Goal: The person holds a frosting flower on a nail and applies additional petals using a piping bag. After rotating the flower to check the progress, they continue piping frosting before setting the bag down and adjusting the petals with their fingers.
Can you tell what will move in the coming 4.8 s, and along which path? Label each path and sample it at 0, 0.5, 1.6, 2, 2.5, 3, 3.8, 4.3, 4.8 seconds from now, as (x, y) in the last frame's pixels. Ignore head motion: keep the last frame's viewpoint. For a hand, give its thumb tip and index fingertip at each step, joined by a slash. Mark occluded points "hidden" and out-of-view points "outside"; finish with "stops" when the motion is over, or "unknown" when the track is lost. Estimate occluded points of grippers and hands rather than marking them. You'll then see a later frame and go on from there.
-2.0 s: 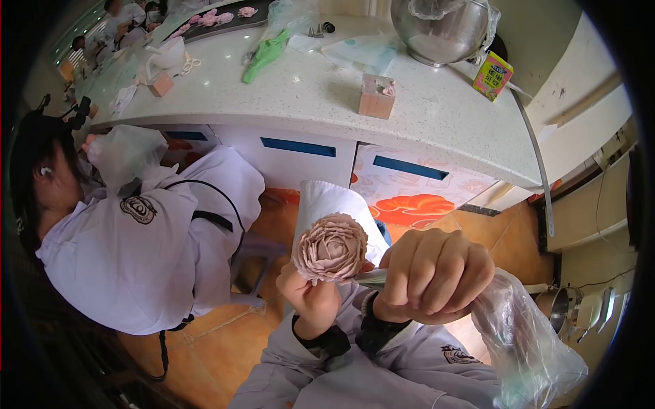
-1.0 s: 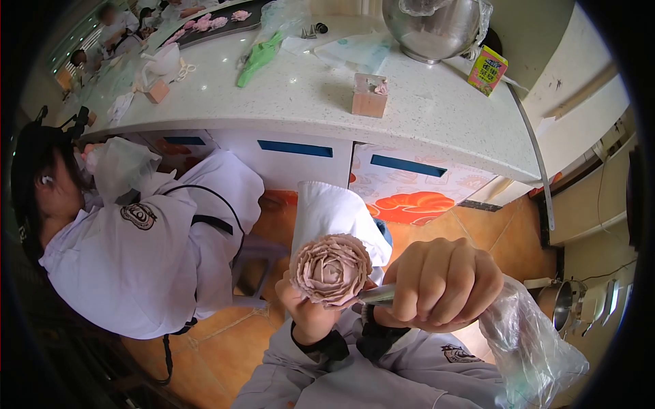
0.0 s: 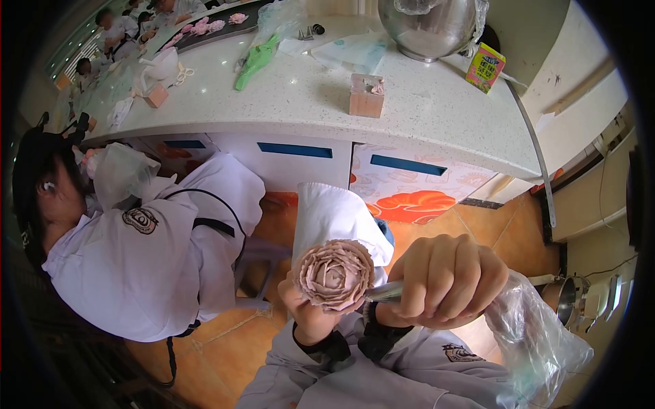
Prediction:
pink frosting flower on a flower nail: (334, 276) (330, 267) (314, 234) (312, 239) (317, 229) (309, 231) (304, 210) (301, 209) (303, 219)
clear piping bag with metal tip: (508, 307) (508, 302) (466, 301) (470, 293) (473, 276) (470, 269) (464, 269) (467, 269) (464, 279)
left hand: (307, 289)/(326, 255) (329, 278)/(309, 242) (322, 255)/(328, 237) (308, 240)/(306, 235) (314, 227)/(311, 222) (314, 233)/(314, 214) (305, 229)/(317, 226) (301, 229)/(318, 230) (311, 233)/(320, 223)
right hand: (489, 301)/(462, 307) (494, 284)/(461, 300) (445, 279)/(422, 294) (450, 267)/(429, 284) (438, 243)/(433, 265) (436, 238)/(430, 260) (433, 243)/(423, 263) (434, 243)/(426, 263) (432, 255)/(422, 273)

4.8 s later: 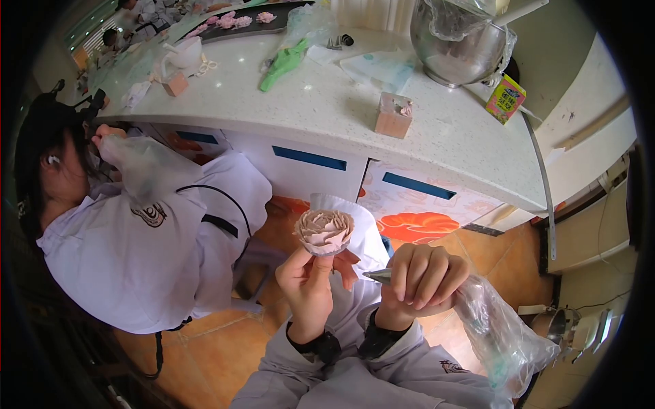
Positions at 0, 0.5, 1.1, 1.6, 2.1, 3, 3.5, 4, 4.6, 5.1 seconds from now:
pink frosting flower on a flower nail: (324, 232) (345, 249) (344, 255) (341, 258) (337, 261) (341, 264) (341, 267) (342, 282) (339, 294) (337, 299)
clear piping bag with metal tip: (476, 304) (490, 321) (484, 330) (480, 329) (479, 335) (485, 340) (489, 339) (497, 340) (501, 340) (505, 339)
left hand: (332, 247)/(341, 238) (352, 269)/(358, 259) (347, 277)/(346, 265) (339, 277)/(335, 262) (329, 282)/(329, 276) (334, 282)/(335, 272) (337, 282)/(336, 270) (339, 298)/(335, 278) (347, 314)/(334, 279) (350, 315)/(336, 280)
right hand: (450, 280)/(437, 296) (484, 306)/(447, 316) (445, 329)/(437, 324) (454, 329)/(429, 327) (438, 344)/(429, 331) (437, 342)/(435, 335) (468, 330)/(438, 333) (466, 340)/(461, 333) (473, 329)/(464, 332) (466, 342)/(467, 335)

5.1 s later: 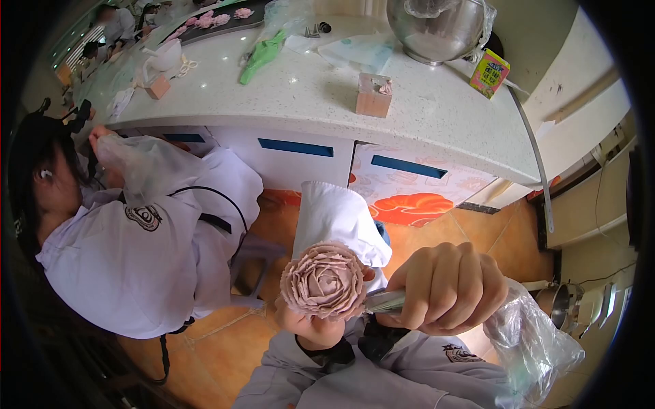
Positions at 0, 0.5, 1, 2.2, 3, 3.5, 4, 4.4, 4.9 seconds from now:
pink frosting flower on a flower nail: (324, 281) (323, 286) (325, 286) (318, 300) (316, 266) (323, 234) (315, 245) (319, 241) (326, 252)
clear piping bag with metal tip: (505, 314) (506, 315) (505, 311) (506, 305) (503, 310) (490, 305) (486, 309) (479, 320) (475, 328)
left hand: (338, 297)/(323, 262) (337, 319)/(323, 263) (341, 295)/(331, 262) (358, 303)/(349, 279) (331, 274)/(326, 253) (333, 252)/(339, 232) (329, 265)/(331, 244) (329, 261)/(334, 244) (330, 275)/(323, 263)
right hand: (461, 318)/(463, 312) (464, 321)/(462, 317) (463, 315)/(461, 314) (478, 305)/(462, 313) (491, 283)/(468, 305) (474, 276)/(453, 296) (474, 284)/(444, 304) (444, 312)/(430, 317) (417, 330)/(424, 324)

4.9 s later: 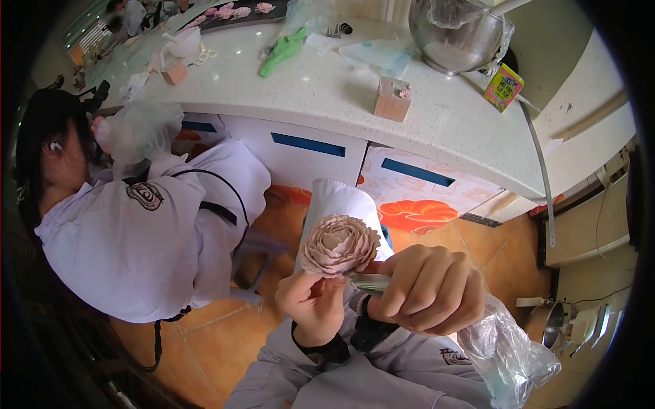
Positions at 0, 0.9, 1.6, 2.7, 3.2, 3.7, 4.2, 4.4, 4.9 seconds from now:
pink frosting flower on a flower nail: (340, 246) (341, 256) (336, 254) (342, 260) (341, 262) (340, 264) (337, 264) stops
clear piping bag with metal tip: (485, 325) (488, 329) (493, 330) (499, 325) stops
left hand: (342, 270)/(335, 258) (343, 275)/(336, 260) (340, 273)/(339, 261) (345, 275)/(340, 263) (346, 277)/(339, 264) (343, 276)/(339, 259) (335, 287)/(334, 253) (340, 278)/(338, 256) (345, 279)/(341, 259)
right hand: (431, 325)/(436, 320) (437, 327)/(438, 324) (439, 327)/(442, 323) (449, 325)/(448, 320) stops

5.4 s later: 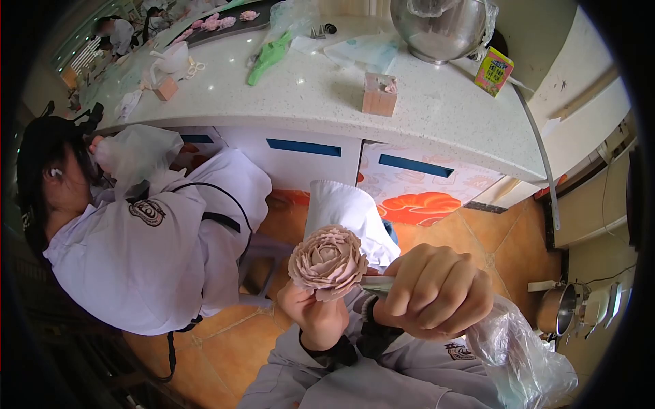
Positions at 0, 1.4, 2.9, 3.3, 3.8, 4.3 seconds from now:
pink frosting flower on a flower nail: (327, 263) (288, 248) (300, 250) (311, 221) (327, 225) (344, 235)
clear piping bag with metal tip: (494, 325) (453, 282) (470, 279) (471, 320) (498, 299) (509, 336)
left hand: (342, 277)/(331, 252) (292, 249)/(285, 231) (303, 248)/(290, 224) (320, 234)/(331, 226) (333, 244)/(344, 231) (348, 254)/(359, 241)
right hand: (445, 321)/(436, 323) (382, 315)/(376, 242) (410, 271)/(413, 224) (417, 293)/(422, 303) (468, 305)/(503, 258) (496, 380)/(495, 383)

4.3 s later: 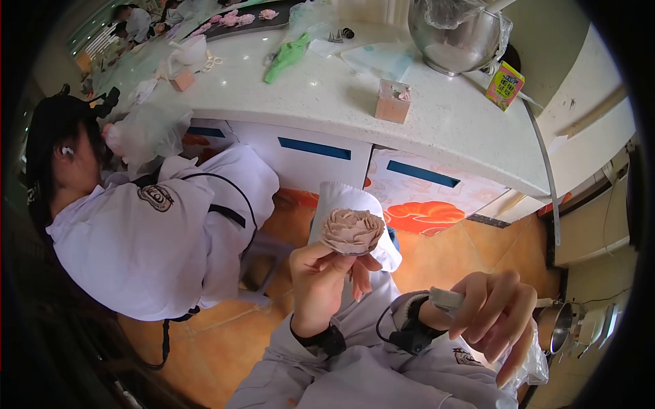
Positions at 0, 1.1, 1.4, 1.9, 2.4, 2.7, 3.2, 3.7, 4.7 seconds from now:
pink frosting flower on a flower nail: (352, 232) (348, 245) (351, 267) (348, 224) (372, 249) (360, 242) (359, 254) (359, 260) (357, 264)
clear piping bag with metal tip: (507, 337) (509, 272) (509, 284) (500, 296) (507, 295) stops
left hand: (354, 250)/(366, 239) (346, 257)/(345, 238) (333, 269)/(348, 249) (355, 242)/(365, 230) (375, 269)/(377, 251) (375, 267)/(374, 249) (360, 274)/(361, 264) (355, 270)/(357, 267) (357, 281)/(358, 262)
right hand: (492, 380)/(491, 384) (486, 238)/(455, 210) (494, 245)/(494, 194) (475, 267)/(465, 283) (480, 271)/(475, 295) (502, 264)/(479, 299) (481, 280)/(467, 302) (480, 293)/(463, 313) (479, 295)/(465, 314)

